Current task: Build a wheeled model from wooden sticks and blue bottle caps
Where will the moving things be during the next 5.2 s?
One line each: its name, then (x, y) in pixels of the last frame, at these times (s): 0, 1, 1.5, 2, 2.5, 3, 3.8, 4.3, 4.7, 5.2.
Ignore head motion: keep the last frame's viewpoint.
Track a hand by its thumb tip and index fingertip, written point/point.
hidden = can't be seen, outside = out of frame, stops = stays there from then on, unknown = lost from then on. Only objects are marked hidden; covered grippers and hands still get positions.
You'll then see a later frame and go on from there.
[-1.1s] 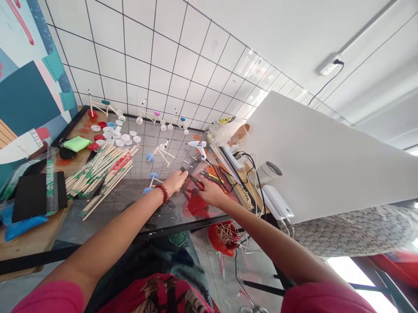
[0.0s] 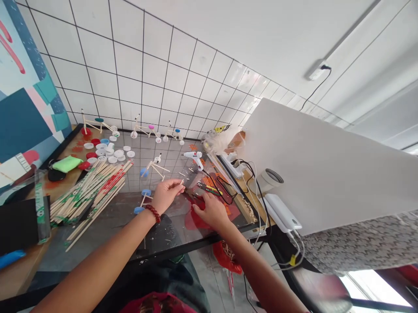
red-handled pliers: (195, 200) (201, 202) (205, 204) stops
short wooden stick: (182, 183) (186, 184) (177, 179) (180, 180) (170, 177) (168, 175) (170, 174) (168, 175) (168, 176) (172, 173)
left hand: (185, 185)/(184, 184) (186, 187)/(187, 189) (180, 176)/(178, 176) (181, 177)/(181, 179) (148, 167)/(145, 155) (156, 173)/(154, 158) (155, 172)/(153, 163) (155, 172)/(154, 163) (155, 172)/(153, 163) (157, 177)/(150, 157)
right hand: (196, 205)/(201, 202) (188, 183)/(188, 190) (201, 194)/(203, 202) (179, 184)/(178, 186) (170, 178)/(169, 177) (167, 177)/(167, 176) (169, 175)/(170, 174) (168, 177)/(168, 173) (168, 178)/(168, 175) (173, 173)/(173, 169)

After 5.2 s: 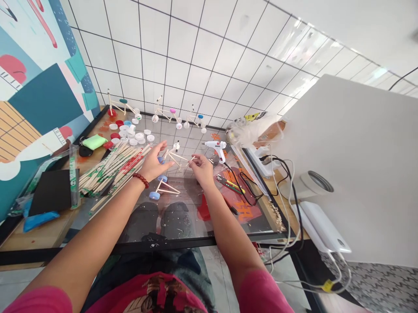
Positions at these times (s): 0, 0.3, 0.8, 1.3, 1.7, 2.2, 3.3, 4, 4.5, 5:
white hot glue gun: (217, 147) (217, 147) (217, 147) (223, 145) (228, 143) (212, 165) (207, 170) (207, 169) (206, 170) (214, 159)
short wooden stick: (189, 161) (192, 160) (182, 166) (179, 170) (170, 160) (175, 165) (174, 164) stops
left hand: (174, 163)/(168, 141) (166, 149)/(164, 138) (182, 171)/(182, 166) (186, 170)/(180, 169) (177, 161)/(172, 161) (177, 167)/(175, 167) (172, 166)/(174, 166) (172, 165)/(173, 166) (173, 166)/(174, 166) (169, 164)/(169, 165)
right hand: (190, 161)/(191, 156) (196, 157)/(194, 157) (184, 165)/(182, 169) unknown

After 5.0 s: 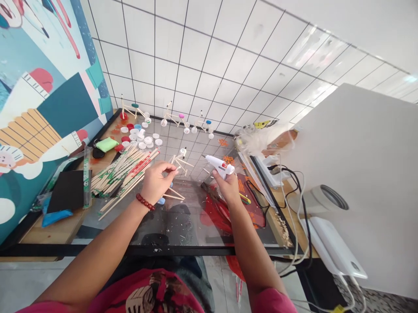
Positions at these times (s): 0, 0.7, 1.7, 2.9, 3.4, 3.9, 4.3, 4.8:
white hot glue gun: (221, 166) (228, 156) stops
short wooden stick: (178, 169) (177, 167) (184, 172) (192, 170) stops
left hand: (176, 170)/(176, 171) (178, 169)/(177, 169) (188, 175)/(181, 176) (174, 166)/(170, 153) (174, 168)/(172, 154) (175, 168)/(175, 156) stops
right hand: (213, 171)/(214, 168) (224, 168)/(230, 166) (187, 180)/(185, 180) (193, 167)/(197, 170) stops

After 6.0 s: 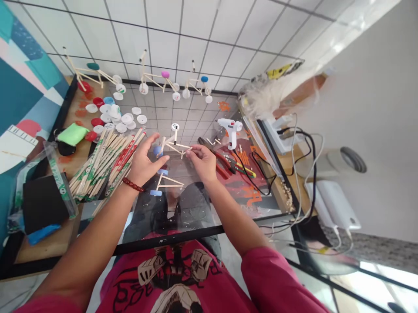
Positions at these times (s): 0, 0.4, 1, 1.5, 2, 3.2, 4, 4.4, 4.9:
left hand: (168, 156)/(160, 134) (172, 152)/(164, 128) (175, 153)/(169, 133) (173, 155)/(164, 131) (170, 154)/(167, 136) stops

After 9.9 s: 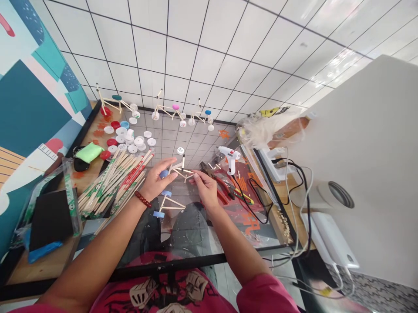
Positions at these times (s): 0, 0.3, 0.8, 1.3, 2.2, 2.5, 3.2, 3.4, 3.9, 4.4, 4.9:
right hand: (195, 174)/(190, 171) (195, 173)/(190, 173) (191, 177)/(190, 170) (189, 178)/(192, 169) (195, 176)/(197, 170) (196, 177)/(198, 170) (191, 177)/(187, 177) stops

